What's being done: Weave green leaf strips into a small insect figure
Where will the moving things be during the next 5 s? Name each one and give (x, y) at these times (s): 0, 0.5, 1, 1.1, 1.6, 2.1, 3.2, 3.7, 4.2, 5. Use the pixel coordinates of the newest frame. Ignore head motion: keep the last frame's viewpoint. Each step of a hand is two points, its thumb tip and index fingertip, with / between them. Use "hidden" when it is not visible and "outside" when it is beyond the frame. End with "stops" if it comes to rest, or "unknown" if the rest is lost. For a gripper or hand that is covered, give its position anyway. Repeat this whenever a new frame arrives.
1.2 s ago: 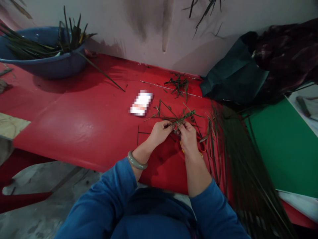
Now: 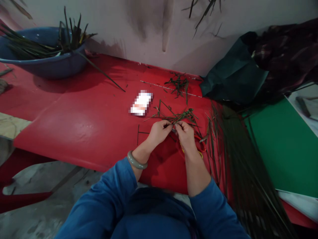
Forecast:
woven green leaf insect figure: (179, 119) (180, 120) (177, 119) (176, 119) (172, 116) (172, 117) (172, 121) (169, 124) (168, 124) (168, 122)
left hand: (171, 126)/(173, 128) (172, 127)/(173, 129) (173, 125)/(173, 128) (173, 126)/(172, 128) (168, 126)/(169, 127) (170, 127)/(170, 129) (168, 129)/(169, 131) (164, 135)/(166, 136) stops
right hand: (176, 125)/(174, 125) (176, 125)/(174, 125) (175, 125)/(172, 125) (175, 125)/(171, 124) (171, 128)/(171, 121) (173, 187)/(169, 181) (167, 219)/(164, 216) unknown

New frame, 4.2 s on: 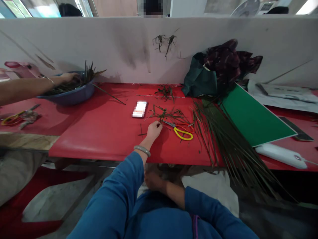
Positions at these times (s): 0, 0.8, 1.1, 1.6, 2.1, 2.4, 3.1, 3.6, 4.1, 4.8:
woven green leaf insect figure: (162, 118) (162, 116) (163, 115) (172, 106) (169, 109) (167, 109) (168, 110) (171, 108) stops
left hand: (161, 126)/(162, 127) (161, 125)/(162, 127) (163, 122)/(163, 124) (171, 114)/(172, 116) (170, 111)/(171, 112) (168, 111)/(169, 111) (167, 110)/(168, 111) (168, 111)/(169, 112) (171, 112)/(172, 115) (173, 112)/(172, 115)

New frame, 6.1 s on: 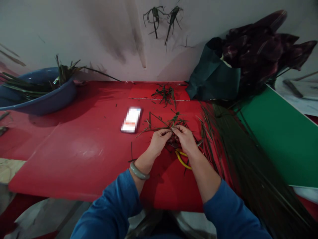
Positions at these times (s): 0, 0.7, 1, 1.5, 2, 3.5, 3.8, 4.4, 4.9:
woven green leaf insect figure: (173, 124) (172, 124) (173, 124) (173, 124) (173, 124) (168, 128) (166, 128) stops
left hand: (173, 132)/(174, 132) (170, 132)/(172, 131) (170, 133)/(172, 132) (170, 132)/(171, 132) (170, 133)/(172, 132) (169, 130)/(169, 129) (169, 130)/(167, 129) (167, 129)/(167, 128) (167, 128)/(166, 131)
right hand: (172, 129)/(173, 130) (172, 129)/(171, 130) (173, 130)/(171, 131) (174, 130)/(171, 130) (172, 129)/(171, 129) (169, 134)/(164, 132) (168, 134)/(164, 134) stops

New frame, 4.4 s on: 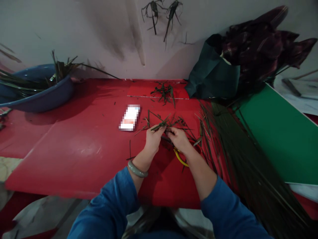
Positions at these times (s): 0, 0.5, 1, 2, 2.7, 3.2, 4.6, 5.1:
woven green leaf insect figure: (163, 125) (164, 125) (161, 126) (149, 123) (167, 126) (170, 128) (162, 128) (161, 127)
left hand: (166, 127)/(165, 125) (165, 126)/(165, 128) (162, 123)/(161, 119) (148, 116)/(146, 111) (165, 128)/(166, 121) (168, 131)/(172, 126) (162, 124)/(161, 121) (162, 124)/(161, 121)
right hand: (167, 134)/(163, 133) (167, 132)/(164, 133) (165, 133)/(165, 137) (161, 156)/(157, 156) (173, 131)/(172, 129) (174, 129)/(173, 128) (177, 128)/(175, 126) (172, 134)/(170, 131)

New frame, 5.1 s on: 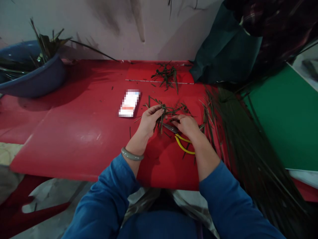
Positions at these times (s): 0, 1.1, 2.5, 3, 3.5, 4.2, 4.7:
woven green leaf insect figure: (162, 114) (172, 118) (173, 116) (161, 114) (160, 113) (162, 114) (166, 116)
left hand: (164, 110)/(162, 107) (173, 120)/(173, 119) (173, 119)/(172, 118) (162, 108)/(160, 108) (162, 109)/(161, 108) (164, 110)/(163, 110) (166, 111)/(164, 112)
right hand: (174, 121)/(171, 119) (176, 117)/(173, 117) (178, 113)/(175, 112) (170, 122)/(171, 120) (167, 122)/(168, 118) (169, 121)/(168, 120) (174, 115)/(174, 115)

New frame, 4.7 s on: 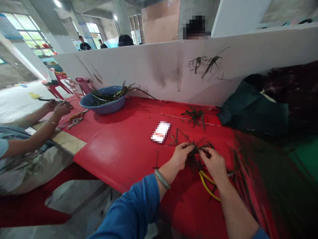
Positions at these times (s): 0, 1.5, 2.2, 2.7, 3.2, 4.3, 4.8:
left hand: (195, 145)/(192, 146) (194, 145)/(192, 142) (196, 153)/(198, 149) (195, 153)/(200, 151) (194, 153)/(198, 153) (198, 154)/(198, 153) (200, 153)/(202, 152)

